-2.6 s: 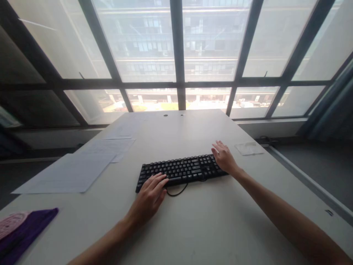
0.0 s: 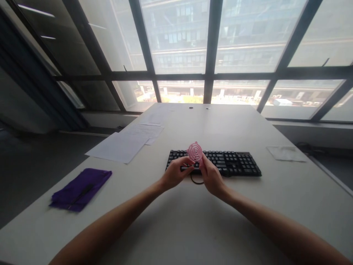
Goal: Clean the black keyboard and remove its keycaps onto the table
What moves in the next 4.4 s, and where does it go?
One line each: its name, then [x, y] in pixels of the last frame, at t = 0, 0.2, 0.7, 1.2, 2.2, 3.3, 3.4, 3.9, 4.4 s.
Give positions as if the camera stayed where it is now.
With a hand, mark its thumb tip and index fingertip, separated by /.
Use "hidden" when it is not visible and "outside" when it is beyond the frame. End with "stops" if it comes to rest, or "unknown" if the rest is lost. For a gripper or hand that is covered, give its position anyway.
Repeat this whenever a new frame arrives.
pink handheld mini fan: [196, 154] [198, 148] [194, 152] [177, 154] [180, 153] [179, 151] [179, 151] [177, 153] [179, 154]
left hand: [193, 167]/[194, 162] [169, 153]/[171, 148] [172, 154]/[174, 153] [174, 153]/[175, 153] [172, 155]/[175, 154] [174, 154]/[174, 154] [173, 154]/[174, 154] [174, 154]/[173, 154] [171, 152]/[173, 155]
right hand: [201, 164]/[199, 150] [204, 158]/[202, 148] [203, 158]/[199, 149] [187, 159]/[181, 155] [190, 159]/[185, 155] [189, 158]/[183, 152] [189, 158]/[183, 152] [187, 160]/[182, 155] [188, 159]/[183, 156]

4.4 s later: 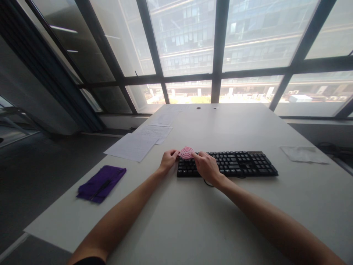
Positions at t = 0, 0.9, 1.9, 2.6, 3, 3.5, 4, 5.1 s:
pink handheld mini fan: [188, 153] [186, 157] [185, 161] [186, 163] stops
left hand: [180, 151]/[181, 154] [182, 153]/[185, 154] [182, 156]/[186, 155] [179, 153]/[183, 154] [178, 151]/[181, 153] [177, 151]/[181, 154] [178, 152]/[182, 155] [188, 164]/[190, 162]
right hand: [197, 159]/[192, 156] [194, 160]/[191, 161] [190, 164]/[190, 164] [198, 167]/[192, 166] [198, 168]/[192, 166] [198, 168]/[192, 166] [198, 167]/[193, 166] [195, 169]/[195, 172]

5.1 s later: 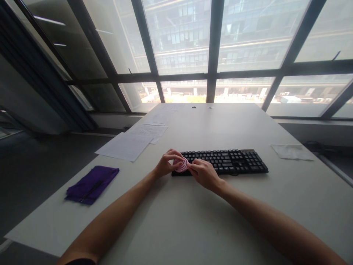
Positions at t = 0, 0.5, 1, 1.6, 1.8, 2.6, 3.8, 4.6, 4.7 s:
pink handheld mini fan: [183, 164] [184, 164] [184, 163] [183, 164] [182, 163] [183, 164] [184, 163] [189, 153] [188, 153]
left hand: [183, 164]/[185, 161] [184, 162]/[185, 160] [181, 158]/[185, 159] [182, 161]/[185, 160] [180, 160]/[183, 159] [183, 162]/[181, 162] [183, 160]/[184, 160] [179, 155]/[184, 152] [179, 155]/[184, 152]
right hand: [189, 168]/[189, 171] [192, 166]/[189, 167] [191, 165]/[189, 167] [190, 165]/[190, 168] [189, 165]/[188, 167] [190, 165]/[190, 170] [191, 165]/[189, 167] [198, 158]/[193, 156] [198, 158]/[193, 157]

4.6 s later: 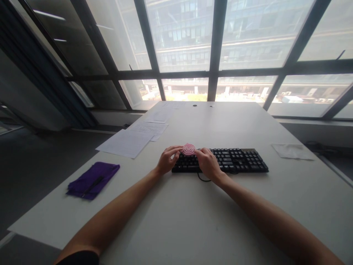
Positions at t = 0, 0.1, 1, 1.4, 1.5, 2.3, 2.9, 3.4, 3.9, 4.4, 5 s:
pink handheld mini fan: [189, 150] [189, 151] [189, 151] [189, 151] [189, 151] [192, 150] [191, 152] [190, 153] [188, 160] [194, 155] [192, 158]
left hand: [179, 152]/[185, 149] [179, 152]/[185, 149] [181, 153]/[186, 151] [181, 153]/[186, 151] [180, 152]/[186, 151] [180, 152]/[186, 150] [182, 155]/[188, 152] [181, 156]/[187, 153] stops
right hand: [198, 155]/[193, 153] [198, 156]/[193, 155] [197, 159]/[192, 155] [197, 159]/[192, 156] [197, 158]/[192, 155] [201, 157]/[196, 152] [198, 158]/[195, 156] [195, 160]/[193, 159] [194, 167]/[191, 164] [200, 163]/[197, 159] [198, 167]/[194, 161]

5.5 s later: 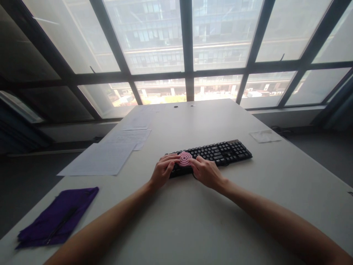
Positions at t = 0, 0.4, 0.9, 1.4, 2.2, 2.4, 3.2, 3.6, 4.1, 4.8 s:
pink handheld mini fan: [186, 159] [181, 166] [184, 162] [186, 159] [186, 162] [187, 162] [191, 157] [190, 156] [191, 150] [185, 151]
left hand: [174, 163]/[182, 162] [174, 162]/[181, 160] [174, 163]/[181, 160] [173, 162]/[179, 160] [177, 168]/[184, 163] [178, 169]/[185, 165] [177, 166]/[183, 162] [177, 166]/[183, 162] [175, 162]/[181, 160] [175, 161]/[180, 156]
right hand: [193, 166]/[188, 161] [190, 170]/[185, 166] [192, 168]/[187, 164] [195, 165]/[190, 161] [196, 164]/[190, 163] [196, 163]/[191, 162] [199, 158]/[197, 158] [199, 158]/[196, 158] [200, 156]/[194, 154] [195, 157]/[189, 155]

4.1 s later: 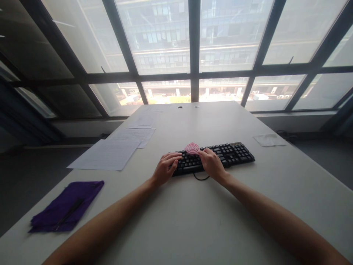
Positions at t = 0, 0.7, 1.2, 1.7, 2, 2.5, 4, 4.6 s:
pink handheld mini fan: [193, 149] [187, 151] [190, 153] [192, 152] [196, 150] [194, 151] [189, 155] [189, 159]
left hand: [177, 161]/[183, 159] [177, 160]/[182, 155] [180, 164]/[185, 154] [183, 168]/[188, 156] stops
right hand: [202, 156]/[196, 154] [197, 157]/[191, 155] [200, 160]/[192, 157] [200, 160]/[195, 153] [204, 158]/[199, 151] [202, 158]/[197, 152] [198, 163]/[192, 158] [193, 173]/[190, 163]

